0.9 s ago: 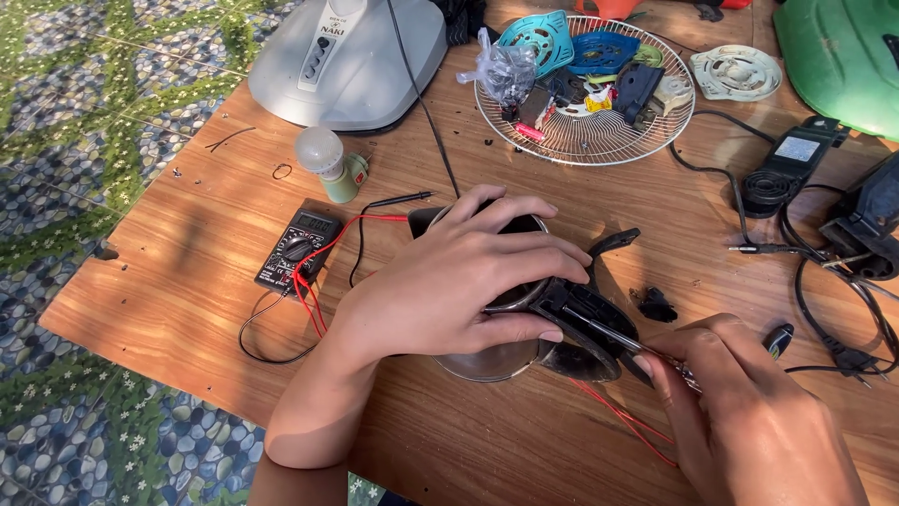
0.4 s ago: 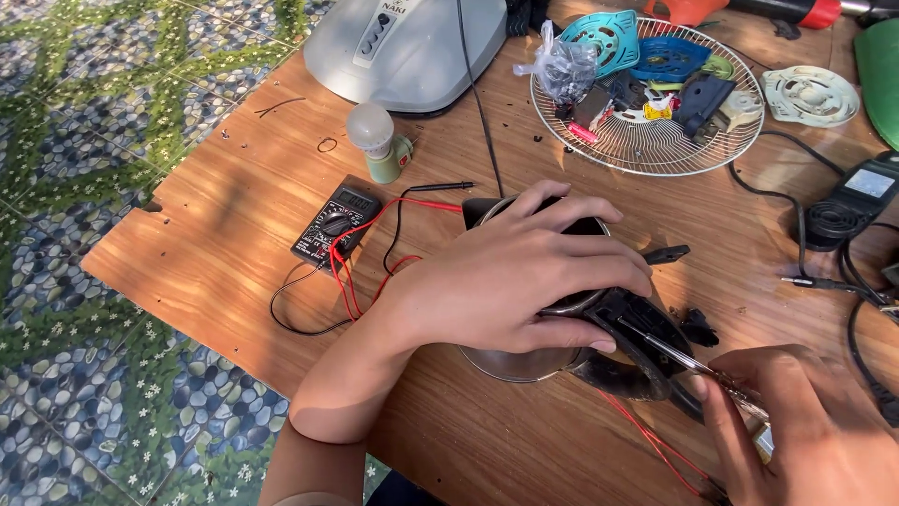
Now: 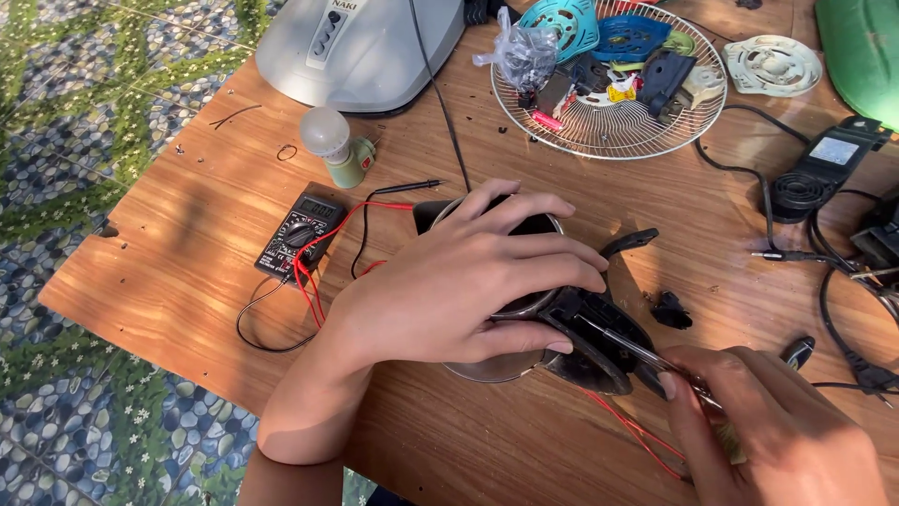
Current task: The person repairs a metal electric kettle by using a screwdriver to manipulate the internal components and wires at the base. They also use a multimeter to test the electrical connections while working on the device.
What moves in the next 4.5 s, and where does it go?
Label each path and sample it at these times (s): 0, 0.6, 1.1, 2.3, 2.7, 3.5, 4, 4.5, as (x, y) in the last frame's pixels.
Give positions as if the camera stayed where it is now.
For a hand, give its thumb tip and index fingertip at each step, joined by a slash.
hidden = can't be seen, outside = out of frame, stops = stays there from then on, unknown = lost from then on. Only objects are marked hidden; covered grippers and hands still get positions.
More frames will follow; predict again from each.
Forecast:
metal electric kettle with black handle: (513, 305) (523, 299) (522, 299) (520, 297) (522, 300) (520, 302) (517, 302) (497, 315)
screwdriver with clear handle: (674, 372) (690, 376) (681, 372) (664, 358) (664, 358) (696, 355) (654, 366) hidden
right hand: (676, 378)/(669, 357) (695, 367)/(684, 366) (681, 362)/(667, 362) (674, 349)/(657, 363) (670, 362)/(663, 357) (727, 336)/(666, 329) (589, 368)/(624, 323) (583, 330)/(626, 335)

